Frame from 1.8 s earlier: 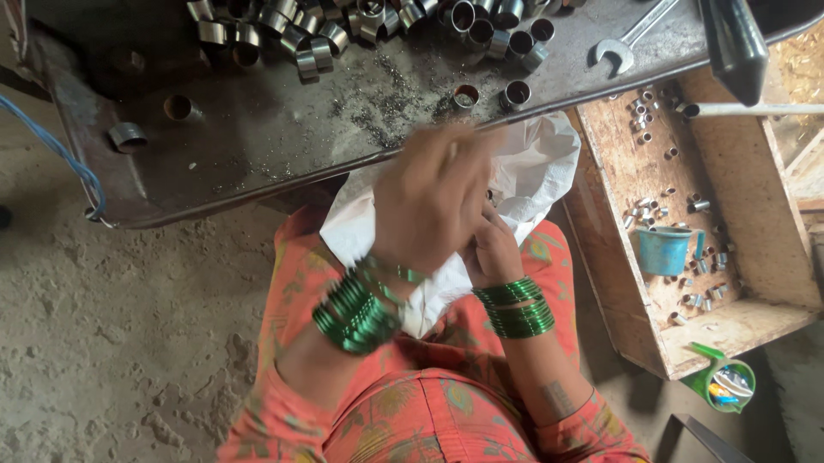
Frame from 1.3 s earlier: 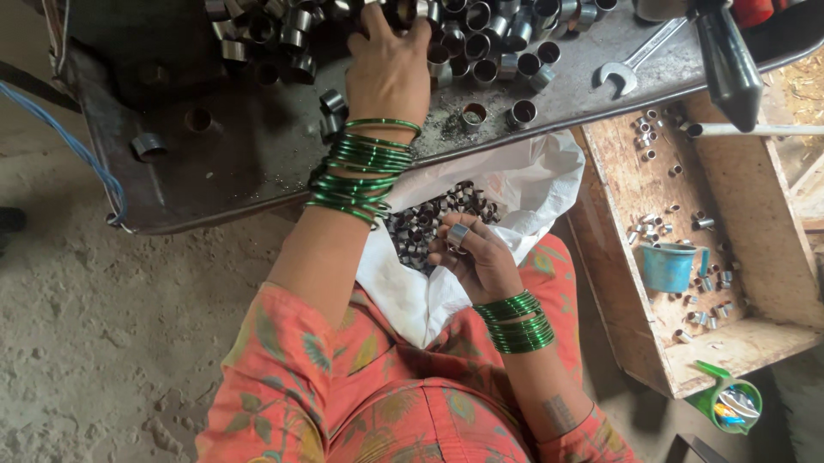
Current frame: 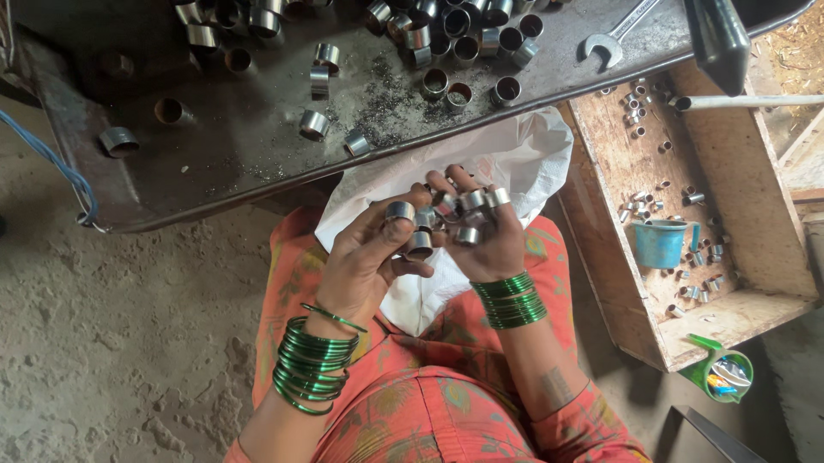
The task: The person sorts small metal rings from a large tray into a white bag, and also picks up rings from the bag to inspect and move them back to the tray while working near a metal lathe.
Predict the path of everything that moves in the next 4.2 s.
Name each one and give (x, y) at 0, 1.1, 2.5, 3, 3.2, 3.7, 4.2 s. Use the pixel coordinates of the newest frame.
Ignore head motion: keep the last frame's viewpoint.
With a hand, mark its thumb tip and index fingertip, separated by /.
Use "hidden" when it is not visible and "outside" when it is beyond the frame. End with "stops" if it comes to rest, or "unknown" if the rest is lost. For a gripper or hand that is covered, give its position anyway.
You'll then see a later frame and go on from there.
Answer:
handful of metal rings: (469, 212) (457, 224) (476, 216) (471, 226) (474, 225) (462, 226) (453, 227)
left hand: (405, 223)/(421, 200) (361, 119)/(358, 95) (469, 244)/(488, 193) (430, 206)/(455, 186) (424, 197)/(439, 188) (447, 246)/(473, 218) (453, 239)/(442, 186)
right hand: (494, 188)/(453, 168) (472, 203)/(436, 188) (494, 202)/(461, 188) (500, 205)/(454, 194) (501, 204)/(457, 187) (456, 229)/(444, 209) (483, 208)/(449, 205)

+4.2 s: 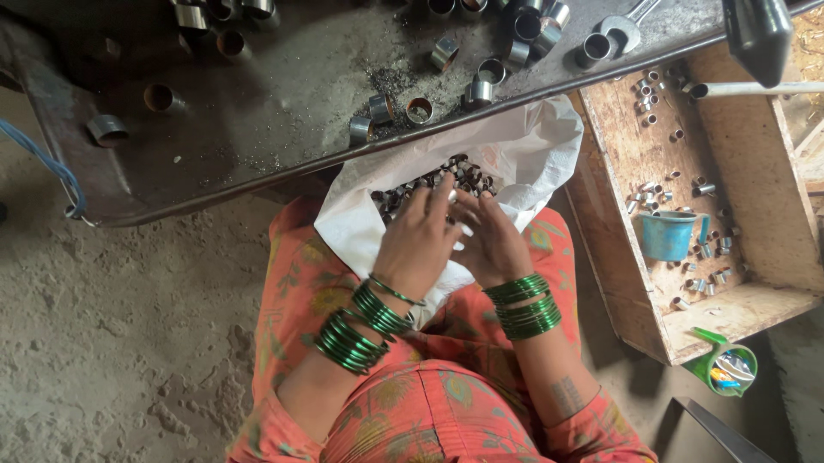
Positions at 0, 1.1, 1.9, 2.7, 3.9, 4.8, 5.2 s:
handful of metal rings: hidden (458, 16) (444, 169) hidden hidden hidden hidden
handful of metal rings: hidden (517, 14) (552, 144) (511, 210) (466, 219) hidden hidden
left hand: (457, 229)/(446, 174) (463, 79)/(469, 37) (419, 99)/(464, 91) (444, 207)/(447, 198) (452, 209)/(468, 192) (449, 37)/outside (400, 11)/outside
right hand: (488, 197)/(454, 193) (498, 72)/(508, 13) (593, 129)/(578, 111) (535, 188)/(515, 184) (486, 195)/(482, 176) outside outside

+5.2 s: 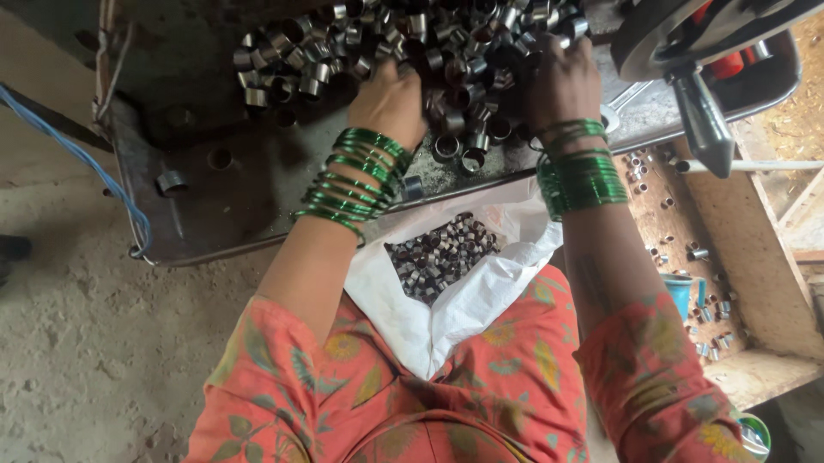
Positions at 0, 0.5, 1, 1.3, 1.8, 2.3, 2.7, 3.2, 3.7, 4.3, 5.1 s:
handful of metal rings: (397, 62) (393, 100) (450, 140) (420, 122) (450, 249) hidden hidden hidden hidden hidden hidden
handful of metal rings: (556, 49) (549, 91) (493, 136) (505, 124) (514, 269) (497, 292) (495, 315) (495, 266) (477, 261) hidden hidden
handful of metal rings: hidden hidden hidden hidden hidden hidden hidden (433, 97) (429, 103) (389, 145) (443, 266)
left hand: (411, 106)/(413, 72) (377, 74)/(390, 61) (449, 128)/(454, 103) (407, 105)/(417, 86) (427, 223)/(466, 213) (455, 276)/(463, 248) (478, 265)/(478, 229) (475, 164)/(446, 94) (458, 167)/(443, 126) (350, 117)/(392, 119) (426, 248)/(442, 229)
right hand: (537, 68)/(544, 37) (563, 84)/(552, 53) (492, 102)/(471, 90) (517, 89)/(503, 83) (530, 224)/(514, 233) (512, 261)/(483, 263) (494, 264)/(475, 265) (520, 249)/(488, 237) (521, 241)/(480, 223) (493, 227)/(481, 216) (446, 163)/(490, 86)

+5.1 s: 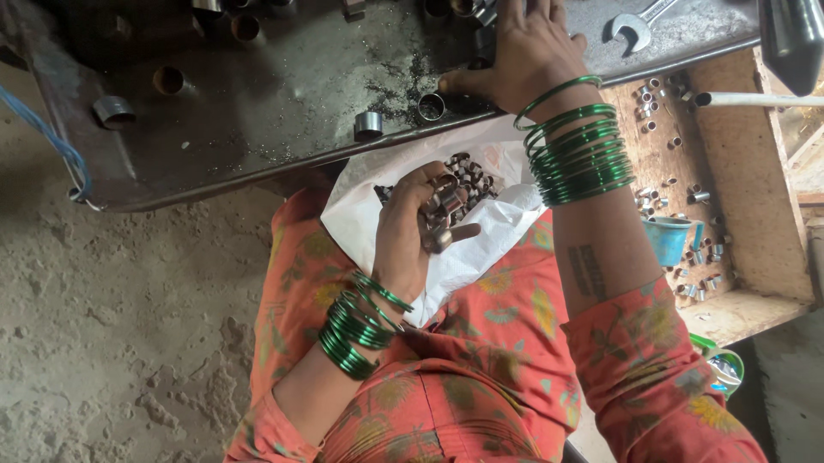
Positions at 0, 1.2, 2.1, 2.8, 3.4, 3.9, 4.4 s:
handful of metal rings: (443, 210) (439, 224) (441, 223) (465, 218) hidden hidden hidden
handful of metal rings: hidden hidden (442, 10) (514, 179) hidden hidden hidden
handful of metal rings: hidden hidden hidden hidden (421, 35) (391, 44) (463, 242)
handful of metal rings: hidden hidden hidden hidden outside outside (507, 229)
left hand: (424, 190)/(443, 168) (424, 193)/(454, 195) (412, 189)/(444, 192) (449, 208)/(465, 197) (470, 100)/(446, 42) (398, 28)/(414, 3) (436, 206)/(469, 190)
right hand: (450, 87)/outside (526, 51)/(543, 23) (442, 21)/outside (534, 187)/(520, 153) outside outside (499, 250)/(478, 210)

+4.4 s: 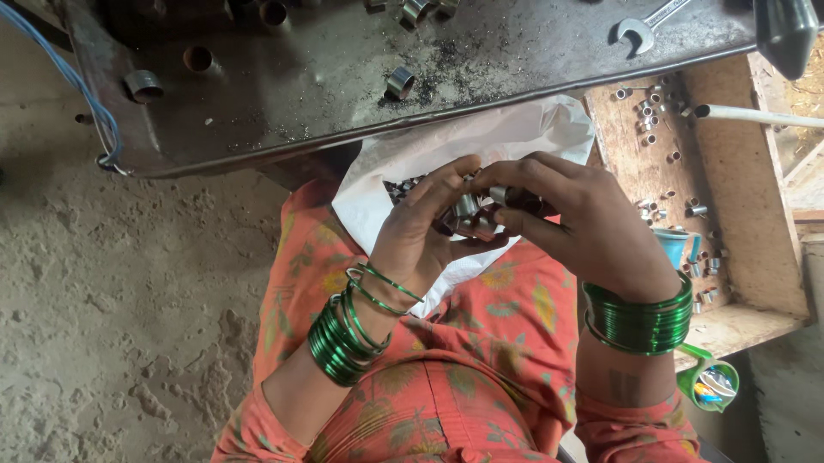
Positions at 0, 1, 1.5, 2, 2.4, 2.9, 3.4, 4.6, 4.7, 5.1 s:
handful of metal rings: hidden hidden outside outside (470, 57) (474, 194) (463, 205) (442, 220) (449, 219) hidden
handful of metal rings: hidden hidden outside (529, 10) (547, 39) (535, 172) (522, 182) (485, 220) (506, 212) (579, 184)
left hand: (444, 177)/(476, 165) (498, 54)/outside (457, 46)/outside (416, 11)/outside (439, 66)/(446, 6) (432, 185)/(474, 154) (435, 207)/(454, 193) (426, 205)/(453, 177) (430, 209)/(450, 184) (428, 206)/(440, 216)
right hand: (504, 218)/(485, 178) (529, 12)/outside (500, 20)/(504, 1) (541, 1)/outside (604, 34)/(567, 38) (565, 161)/(558, 156) (546, 174)/(543, 179) (459, 221)/(462, 201) (472, 220)/(467, 197) (594, 183)/(590, 175)

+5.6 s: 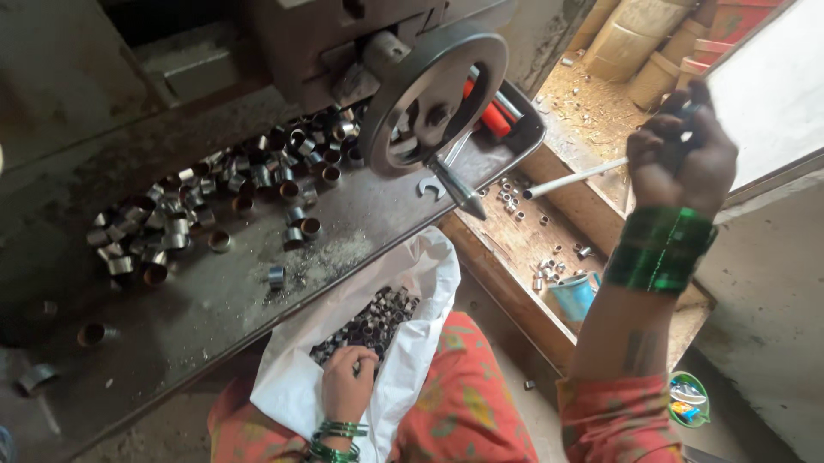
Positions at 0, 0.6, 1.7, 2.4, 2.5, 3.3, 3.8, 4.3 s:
left hand: (368, 359)/(371, 360) (464, 324)/(474, 319) outside (317, 212)/(321, 195) (291, 203)/(261, 181) (248, 220)/(186, 192) (267, 182)/(243, 173) (281, 168)/(263, 175)
right hand: (695, 110)/(701, 81) outside outside (407, 125)/(411, 107) (380, 141)/(390, 108) (334, 136)/(342, 107) (344, 128)/(351, 117) (309, 170)/(308, 134)

